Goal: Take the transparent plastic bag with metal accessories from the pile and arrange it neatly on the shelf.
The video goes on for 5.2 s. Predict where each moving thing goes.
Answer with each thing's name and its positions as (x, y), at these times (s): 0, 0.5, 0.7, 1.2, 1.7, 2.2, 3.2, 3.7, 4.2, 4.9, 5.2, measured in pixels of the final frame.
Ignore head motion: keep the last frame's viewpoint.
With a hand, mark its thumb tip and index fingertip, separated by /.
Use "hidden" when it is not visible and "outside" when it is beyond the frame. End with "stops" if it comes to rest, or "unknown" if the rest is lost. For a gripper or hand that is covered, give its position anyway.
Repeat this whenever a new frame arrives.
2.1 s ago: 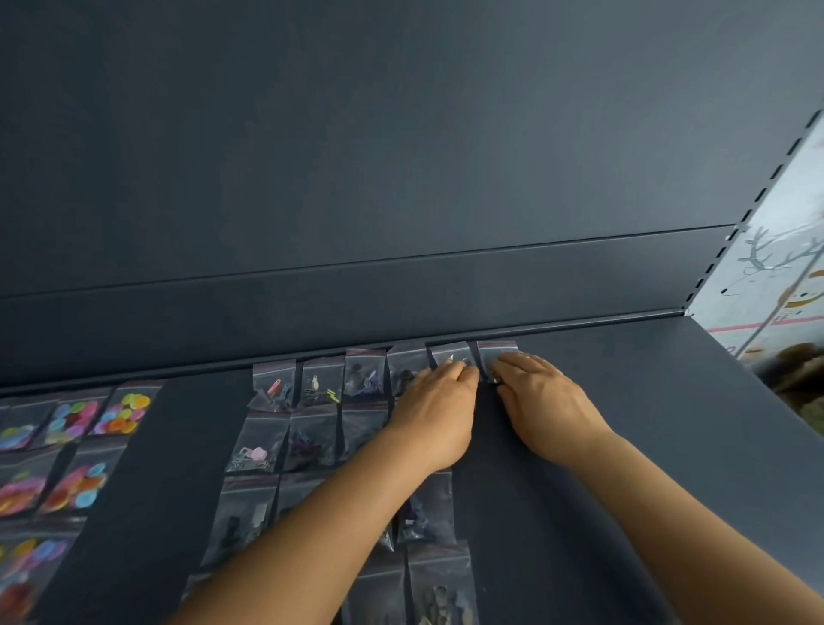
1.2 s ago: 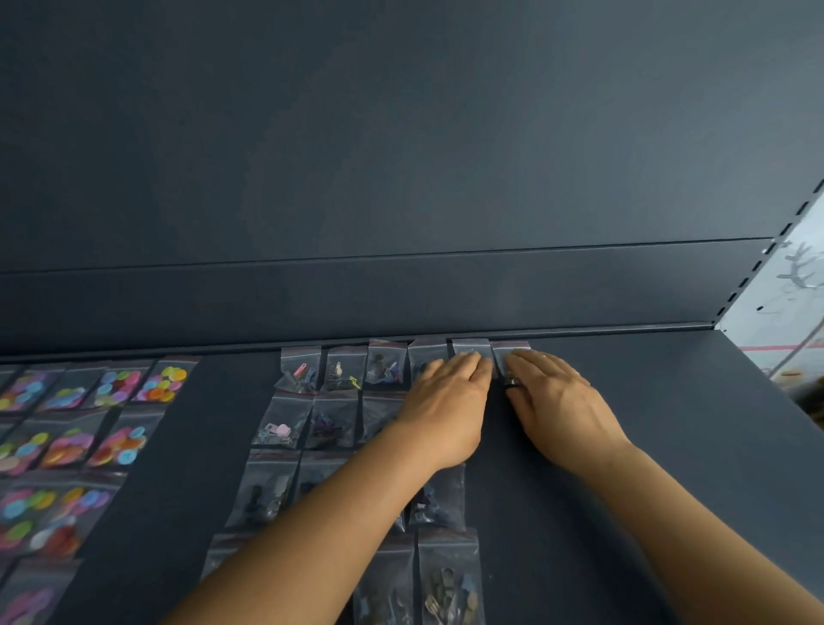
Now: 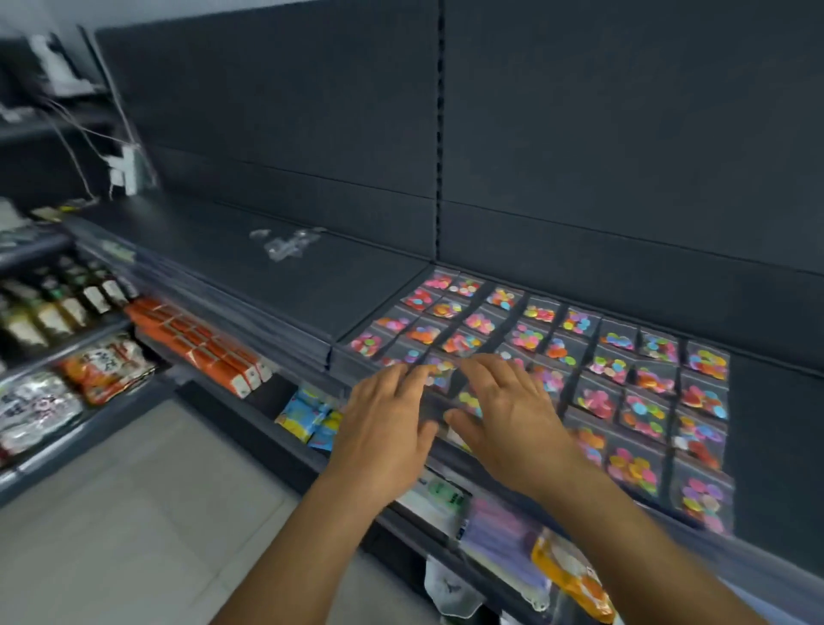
clear bag of pinkish metal accessories: (279, 249) (279, 249) (279, 249) (279, 249) (286, 246) (281, 234) (462, 323) (736, 486) outside outside outside
clear bag of dark metal accessories: (294, 247) (294, 247) (294, 247) (294, 247) (289, 250) (297, 250) (473, 326) (770, 519) outside outside outside
left hand: (439, 405)/(426, 344) (274, 336)/(262, 295) (253, 298)/(244, 264) (259, 257)/(259, 234) (274, 248)/(288, 230) (278, 238)/(271, 239) (460, 330)/(455, 335) (714, 486)/(727, 501) outside outside outside
right hand: (444, 405)/(456, 348) (272, 331)/(280, 293) (256, 290)/(265, 260) (271, 257)/(285, 240) (289, 249)/(301, 239) (307, 240)/(309, 231) (466, 341)/(461, 335) (731, 516)/(735, 515) outside outside outside

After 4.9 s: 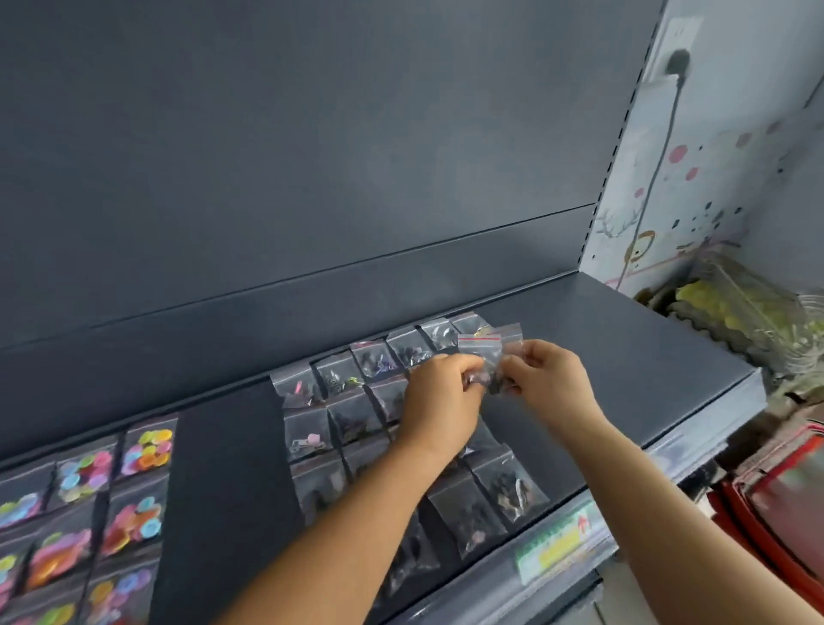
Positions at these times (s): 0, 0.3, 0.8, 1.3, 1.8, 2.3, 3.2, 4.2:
left hand: (483, 376)/(485, 356) (482, 361)/(482, 355) (493, 387)/(485, 349) (500, 390)/(487, 347) (499, 388)/(480, 341) (319, 483)/(271, 416) unknown
right hand: (506, 364)/(497, 363) (522, 349)/(512, 347) (527, 368)/(504, 369) (521, 369)/(499, 348) (511, 378)/(493, 350) (328, 473)/(310, 402) unknown

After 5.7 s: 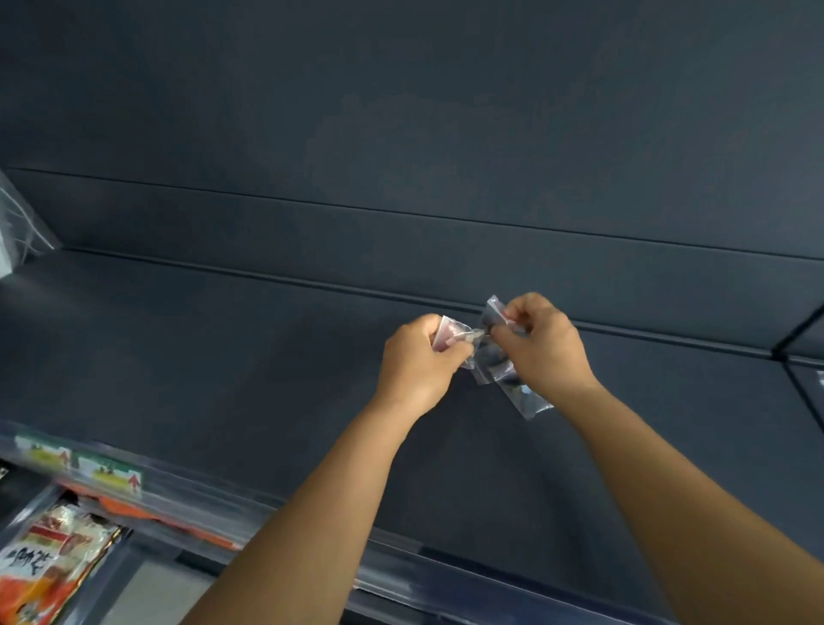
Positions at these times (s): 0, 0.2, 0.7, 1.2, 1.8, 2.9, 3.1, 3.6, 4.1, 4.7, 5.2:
small clear bag of metal accessories: (455, 338) (529, 334) outside hidden hidden outside outside outside outside outside outside
clear bag of metal zipper pulls: (500, 321) (562, 326) outside hidden hidden outside outside outside outside outside outside
left hand: (470, 343)/(452, 349) (536, 347)/(532, 340) outside unknown
right hand: (498, 323)/(505, 321) (573, 333)/(565, 323) outside unknown

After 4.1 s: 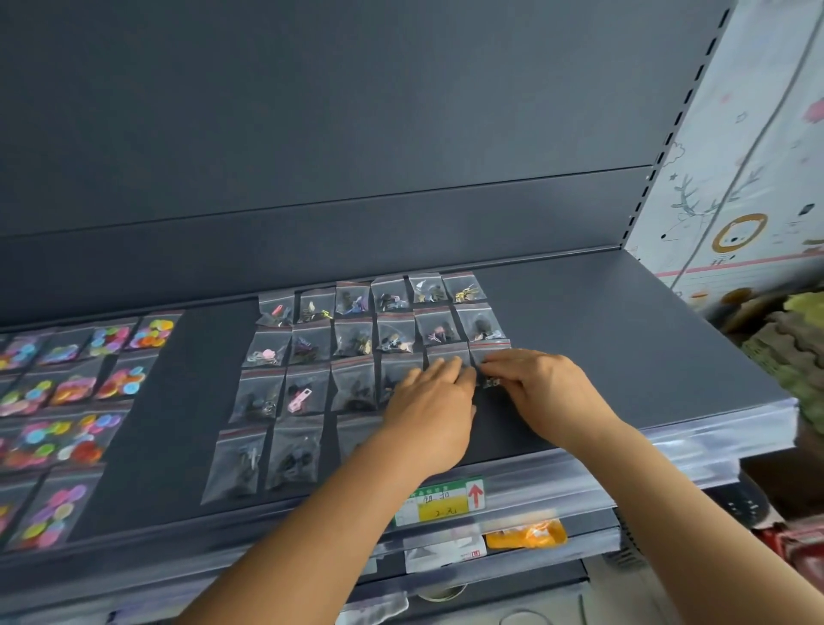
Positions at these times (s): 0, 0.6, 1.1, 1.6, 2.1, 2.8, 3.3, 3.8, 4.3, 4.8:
left hand: (470, 393)/(473, 354) (380, 385)/(362, 324) outside outside outside outside outside outside outside outside
right hand: (505, 376)/(479, 377) (378, 384)/(382, 322) outside/(4, 402) outside outside outside outside outside outside outside

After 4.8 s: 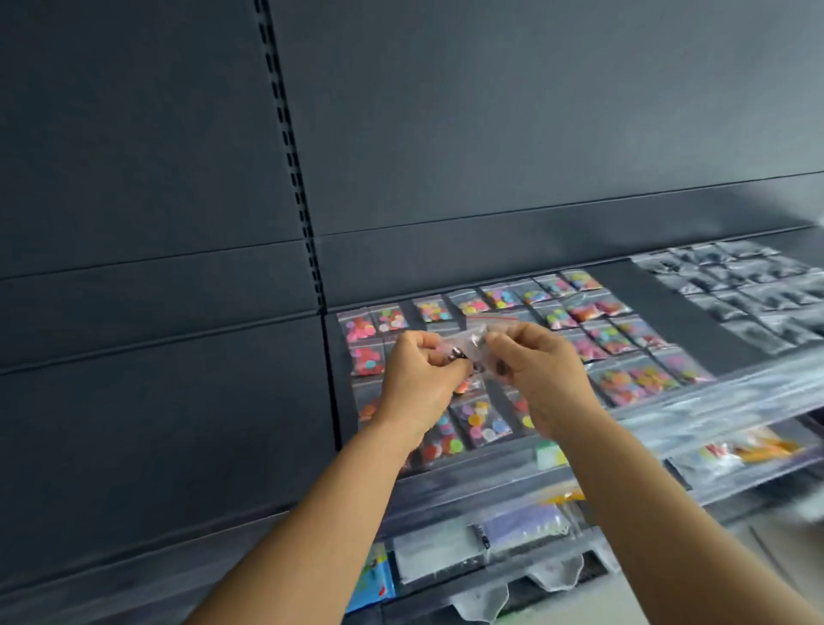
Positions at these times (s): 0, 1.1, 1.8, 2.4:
clear zip bag of metal accessories: (458, 350) outside outside outside
clear bag with blue metal accessory: (494, 343) outside outside outside
left hand: (468, 360)/(447, 339) outside outside outside
right hand: (484, 335)/(483, 348) outside outside outside

